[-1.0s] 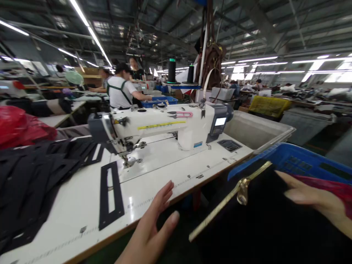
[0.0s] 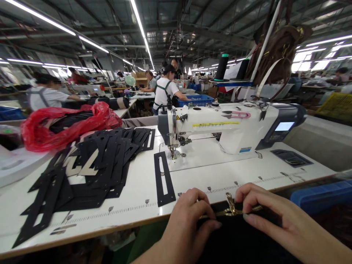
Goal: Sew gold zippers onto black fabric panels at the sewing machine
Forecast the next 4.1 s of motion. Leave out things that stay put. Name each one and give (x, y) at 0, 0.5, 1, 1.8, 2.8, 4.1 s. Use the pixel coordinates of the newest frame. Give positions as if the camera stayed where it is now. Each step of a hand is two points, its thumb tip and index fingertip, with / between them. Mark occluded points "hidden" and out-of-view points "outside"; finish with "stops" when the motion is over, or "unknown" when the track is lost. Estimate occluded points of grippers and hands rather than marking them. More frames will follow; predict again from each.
black fabric panel with gold zipper: (237, 242) (231, 224) (230, 214) (211, 183) (209, 179) (205, 178)
black slotted zipper frame piece: (164, 177) (164, 177) (164, 177) (164, 177) (164, 177) (165, 189)
left hand: (216, 224)/(216, 223) (217, 182)/(213, 187) (230, 182)/(225, 181) (193, 186)/(190, 167) (195, 192)/(187, 158) (156, 209)/(166, 185)
right hand: (243, 216)/(246, 219) (251, 200)/(246, 206) (245, 179)/(241, 172) (211, 172)/(208, 173) (212, 161)/(218, 153) (189, 173)/(185, 160)

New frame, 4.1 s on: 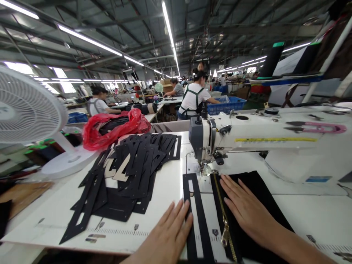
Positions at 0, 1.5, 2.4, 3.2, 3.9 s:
black fabric panel with gold zipper: (250, 214) (240, 207) (237, 202) (238, 204) (240, 207)
black slotted zipper frame piece: (195, 216) (212, 202) (218, 190) (220, 192) (222, 195)
left hand: (184, 242)/(198, 214) (200, 187)/(205, 185) (200, 193)/(203, 187) (201, 193)/(205, 189) (199, 193)/(206, 188)
right hand: (225, 199)/(218, 180) (217, 198)/(208, 181) (211, 200)/(202, 179) (210, 202)/(203, 181) (216, 206)/(207, 184)

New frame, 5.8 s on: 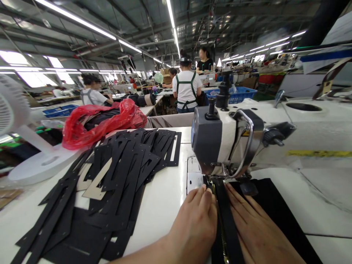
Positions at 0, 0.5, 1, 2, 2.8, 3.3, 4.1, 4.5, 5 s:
black fabric panel with gold zipper: (263, 220) (259, 222) (260, 221) (257, 210) (248, 194) (250, 188) (252, 193) stops
black slotted zipper frame piece: (224, 224) (223, 226) (225, 224) (224, 222) (221, 199) (218, 190) (222, 194) (218, 194) (218, 193)
left hand: (215, 207)/(218, 199) (214, 205)/(218, 197) (213, 201)/(217, 197) (214, 210)/(216, 208) (210, 193)/(211, 195) (200, 207)/(210, 196) (213, 203)/(213, 205) (214, 219)/(218, 211) (218, 214)/(217, 208)
right hand: (235, 226)/(217, 192) (235, 225)/(221, 192) (231, 221)/(216, 192) (237, 219)/(218, 193) (232, 191)/(213, 180) (222, 208)/(215, 191) (224, 177)/(222, 186) (232, 236)/(223, 231) (237, 233)/(227, 232)

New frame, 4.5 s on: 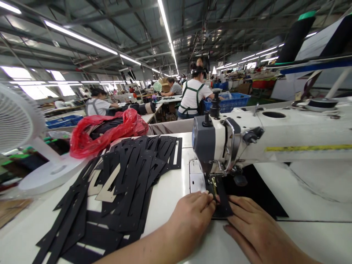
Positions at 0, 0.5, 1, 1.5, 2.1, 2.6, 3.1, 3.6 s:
black fabric panel with gold zipper: (249, 191) (247, 189) (249, 180) (247, 177) stops
black slotted zipper frame piece: (219, 191) (219, 190) (218, 182) stops
left hand: (216, 212)/(219, 205) (219, 207)/(219, 203) (209, 193)/(211, 194) (212, 191)/(212, 194) (211, 189)/(210, 192) (212, 189)/(210, 193) (209, 191)/(209, 192) (209, 191)/(209, 192)
right hand: (232, 225)/(224, 223) (236, 222)/(228, 223) (229, 204)/(219, 199) (230, 200)/(215, 191) (228, 199)/(216, 188) stops

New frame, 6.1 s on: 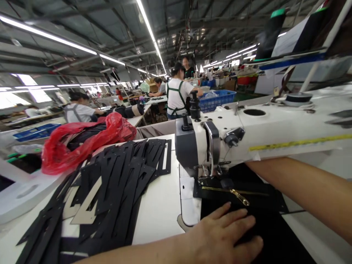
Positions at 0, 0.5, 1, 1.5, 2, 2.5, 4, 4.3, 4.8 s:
black fabric panel with gold zipper: (256, 220) (264, 224) (247, 224) (248, 221) (247, 217) (247, 211) (247, 222) (246, 220) (241, 216)
black slotted zipper frame piece: (239, 194) (239, 192) (234, 192) (241, 191) (242, 185) (243, 187) (242, 185) (241, 183) (241, 181)
left hand: outside/(260, 240) outside/(266, 240) (200, 198)/(203, 195) (198, 192)/(199, 192) (198, 192)/(199, 193) (203, 198)/(205, 195) (200, 196)/(202, 196) (201, 194)/(201, 195) (201, 191)/(202, 194)

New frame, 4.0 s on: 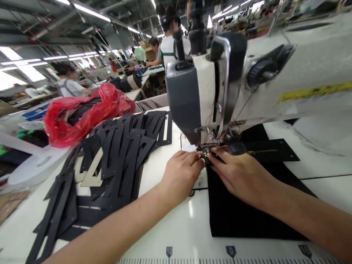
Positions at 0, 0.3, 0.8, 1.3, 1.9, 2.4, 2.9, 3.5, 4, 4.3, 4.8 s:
black fabric panel with gold zipper: (253, 187) (252, 186) (247, 181) (247, 175) (251, 175) (249, 177) (250, 176) (248, 176) (221, 195) (265, 202) (246, 208)
black slotted zipper frame piece: (252, 153) (252, 150) (252, 149) (252, 147) (252, 145) (252, 145) (251, 145) (248, 146) (203, 200) (242, 151) (246, 171)
left hand: (203, 164)/(205, 164) (204, 162)/(204, 163) (204, 159)/(205, 162) (204, 159)/(205, 160) (202, 160)/(205, 161) (202, 158)/(205, 160) (202, 158)/(204, 160) (201, 157)/(202, 159) (197, 169)/(202, 167) (221, 205)/(237, 198) (212, 165)/(216, 163)
right hand: (217, 163)/(208, 156) (218, 162)/(208, 154) (223, 160)/(208, 155) (222, 160)/(206, 153) (222, 157)/(208, 154) (221, 155)/(208, 154) (220, 156)/(211, 156) (221, 157)/(219, 150) (220, 236)/(202, 210) (291, 177)/(249, 163) (288, 237)/(244, 196)

